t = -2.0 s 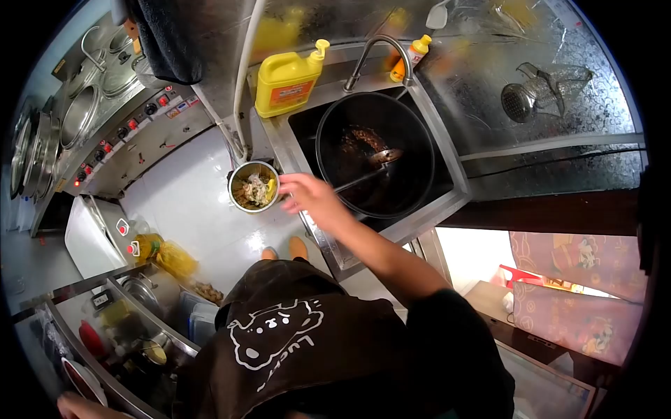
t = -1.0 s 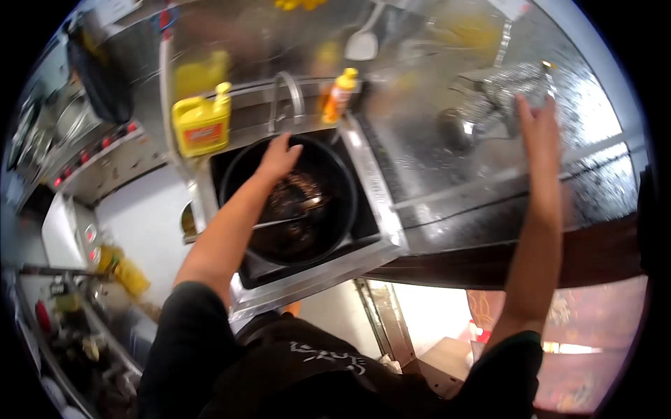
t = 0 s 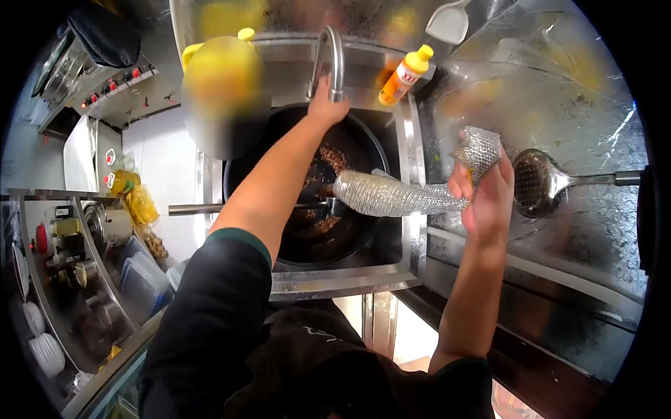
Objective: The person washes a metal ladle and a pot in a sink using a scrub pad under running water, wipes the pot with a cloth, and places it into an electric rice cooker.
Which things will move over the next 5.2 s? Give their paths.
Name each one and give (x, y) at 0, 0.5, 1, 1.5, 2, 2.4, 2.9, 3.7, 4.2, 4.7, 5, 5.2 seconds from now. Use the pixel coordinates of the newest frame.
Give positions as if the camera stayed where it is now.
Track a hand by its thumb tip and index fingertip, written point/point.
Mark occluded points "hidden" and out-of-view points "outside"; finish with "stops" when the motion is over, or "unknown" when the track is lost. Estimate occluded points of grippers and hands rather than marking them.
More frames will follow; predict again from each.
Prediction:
long-handled steel ladle: (327, 199) (327, 199) (338, 189) (311, 185) (318, 182) (309, 161) (306, 182) (296, 177) (308, 161) (313, 160) (308, 174) (309, 169)
silver mesh scrub cloth: (425, 189) (431, 215) (368, 213) (313, 168) (343, 161) (328, 174) (322, 157) (314, 188) (315, 181) (304, 168) hidden hidden
left hand: (345, 95)/(335, 74) (347, 138)/(351, 132) (303, 212)/(298, 210) (283, 215)/(269, 210) (276, 217)/(269, 217) (286, 193)/(280, 205) (279, 219)/(267, 213) (280, 209)/(277, 228) (285, 215)/(277, 226) (295, 226)/(285, 241) (298, 234)/(283, 246) (301, 230)/(288, 239)
right hand: (483, 143)/(468, 131) (470, 175)/(455, 165) (375, 216)/(384, 202) (326, 160)/(331, 148) (343, 158)/(330, 159) (341, 169)/(335, 165) (312, 163)/(320, 146) (313, 188)/(297, 166) (319, 185)/(319, 188) (297, 185)/(292, 168) (314, 177)/(311, 169) (310, 168)/(308, 165)

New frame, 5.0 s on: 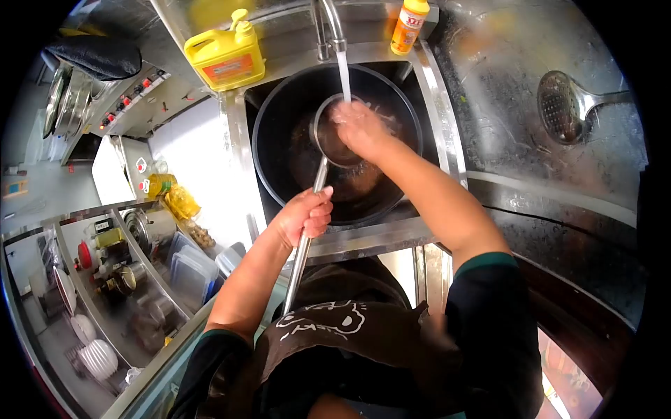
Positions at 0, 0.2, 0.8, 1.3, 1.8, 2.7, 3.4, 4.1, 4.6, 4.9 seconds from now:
long-handled steel ladle: (334, 132) (335, 127) (327, 132) (322, 139) (327, 137) (327, 113) (319, 120) (329, 124) (325, 118) (334, 133)
silver mesh scrub cloth: hidden hidden hidden (328, 101) (334, 121) hidden (321, 112) (362, 120) (337, 107) (337, 104)
left hand: (331, 188)/(317, 203) (333, 184)/(321, 194) (317, 180)/(309, 193) (311, 187)/(305, 203) (317, 184)/(311, 200) (325, 174)/(314, 179) (324, 171)/(314, 176) (330, 181)/(321, 184) (332, 172)/(326, 141) (341, 190)/(332, 161)
right hand: (339, 132)/(335, 125) (334, 125)/(332, 122) (344, 140)/(334, 131) (332, 132)/(331, 130) (328, 124)/(324, 124) (348, 120)/(344, 122) (332, 126)/(340, 96) (364, 110)/(356, 109) (348, 129)/(345, 104) (342, 106)/(337, 98)

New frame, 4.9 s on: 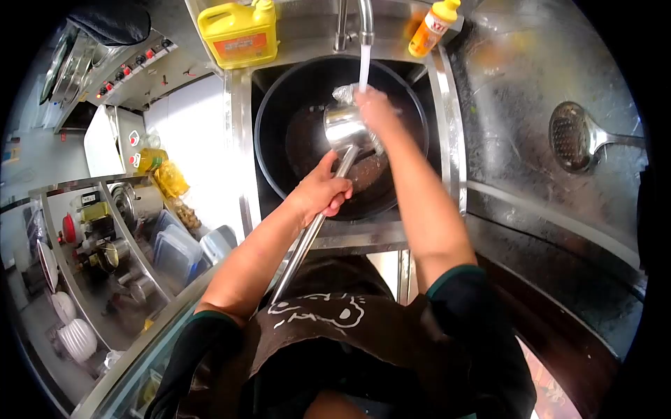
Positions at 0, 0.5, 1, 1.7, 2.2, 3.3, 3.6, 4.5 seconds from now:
long-handled steel ladle: (345, 127) (347, 134) (329, 149) (343, 98) (330, 112) (329, 133) (320, 113) (245, 127)
silver mesh scrub cloth: (349, 97) (378, 136) (334, 138) (371, 127) (362, 144) (338, 105) (362, 137) (359, 42)
left hand: (346, 187)/(338, 156) (334, 190)/(322, 159) (321, 176)/(311, 167) (343, 130)/(337, 159) (311, 138)/(323, 149) (321, 157)/(325, 178) (310, 152)/(301, 152) (251, 160)/(258, 164)
right hand: (354, 100)/(350, 92) (368, 104)/(365, 110) (331, 136)/(332, 119) (372, 106)/(359, 105) (372, 122)/(370, 115) (341, 129)/(341, 128) (378, 122)/(377, 116) (368, 26)/(357, 28)

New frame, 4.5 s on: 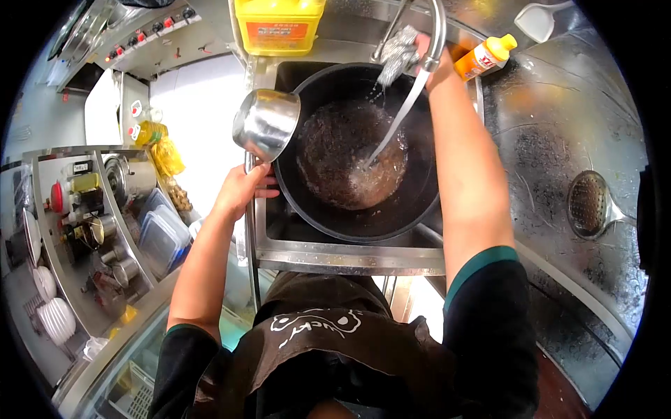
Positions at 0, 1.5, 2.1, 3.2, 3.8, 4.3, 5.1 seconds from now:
long-handled steel ladle: (265, 125) (377, 101) (391, 117) (469, 128) (457, 103) (482, 109) (465, 94)
large black pot: (356, 152) (375, 173) (371, 182) (336, 162) (331, 168) (361, 171) (328, 155)
silver mesh scrub cloth: (398, 54) hidden hidden (385, 195) hidden hidden (387, 221)
left hand: (267, 164)/(272, 167) (348, 165)/(345, 147) (360, 175)/(354, 163) (424, 158)/(406, 148) (430, 107)/(421, 98) (473, 107)/(457, 93) (431, 102)/(414, 101)
right hand: (411, 40)/(399, 39) (352, 207)/(348, 193) (372, 148)/(369, 141) (383, 193)/(401, 178) (367, 215)/(371, 201) (381, 223)/(380, 217) (385, 222)/(385, 217)

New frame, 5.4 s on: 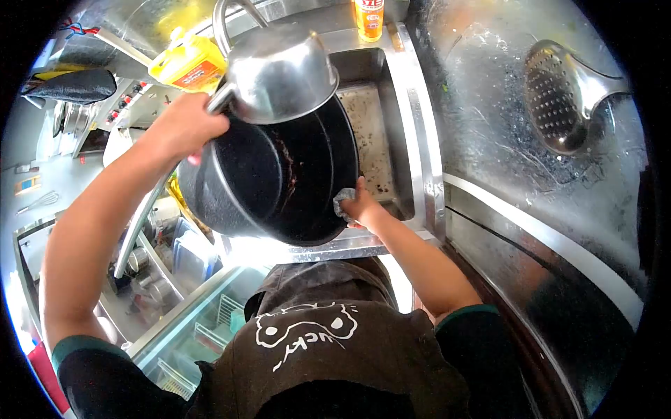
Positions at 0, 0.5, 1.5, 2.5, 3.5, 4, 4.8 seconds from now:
long-handled steel ladle: (279, 75) (149, 132) (64, 206) (68, 231) (70, 228) stops
large black pot: (273, 162) (238, 160) (205, 189) (199, 197) (198, 196) (203, 193) (199, 198)
silver mesh scrub cloth: (344, 202) hidden hidden (314, 177) (312, 214) (334, 187) (323, 199)
left hand: (219, 120)/(211, 127) (134, 192)/(135, 186) (98, 234)/(98, 229) (103, 253)/(104, 250) (103, 249)/(104, 245) (103, 242)/(102, 238) (104, 243)/(105, 240)
right hand: (343, 201)/(358, 180) (340, 180)/(338, 177) (315, 165)/(319, 161) (314, 176)/(321, 164) (295, 193)/(295, 194) (333, 181)/(331, 180) (274, 166)/(274, 165)

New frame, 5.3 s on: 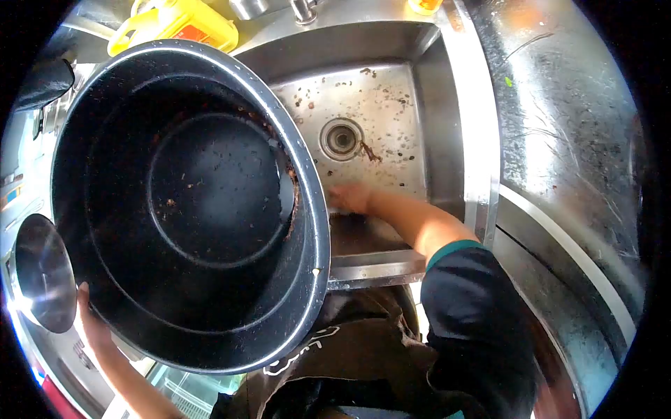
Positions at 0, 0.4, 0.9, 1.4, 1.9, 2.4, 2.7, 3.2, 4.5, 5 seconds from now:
long-handled steel ladle: (43, 273) (39, 276) (39, 278) (40, 285) (41, 279) (41, 275) (38, 273) (41, 267) (167, 153) (188, 143)
large black pot: (193, 205) (191, 207) (187, 207) (191, 208) (193, 207) (195, 204) (192, 203) (198, 203) (305, 172) (304, 157)
silver mesh scrub cloth: (331, 203) (368, 200) (341, 76) (349, 92) (387, 107) (410, 142) (331, 149) hidden (481, 132) (440, 94)
left hand: (81, 286)/(84, 280) (79, 287)/(82, 281) (78, 290)/(83, 283) (78, 291)/(82, 283) (78, 290)/(84, 280) (80, 289)/(84, 279) (78, 288)/(80, 280) (81, 283)/(83, 273) (163, 232)/(165, 241) (201, 203)/(203, 196)
right hand: (335, 201)/(326, 192) (371, 206)/(364, 201) (343, 87)/(341, 70) (356, 110)/(346, 100) (395, 121)/(396, 105) (401, 156)/(408, 138) (335, 161)/(331, 142) (333, 147)/(333, 141) (465, 147)/(482, 132) (437, 130)/(448, 101)

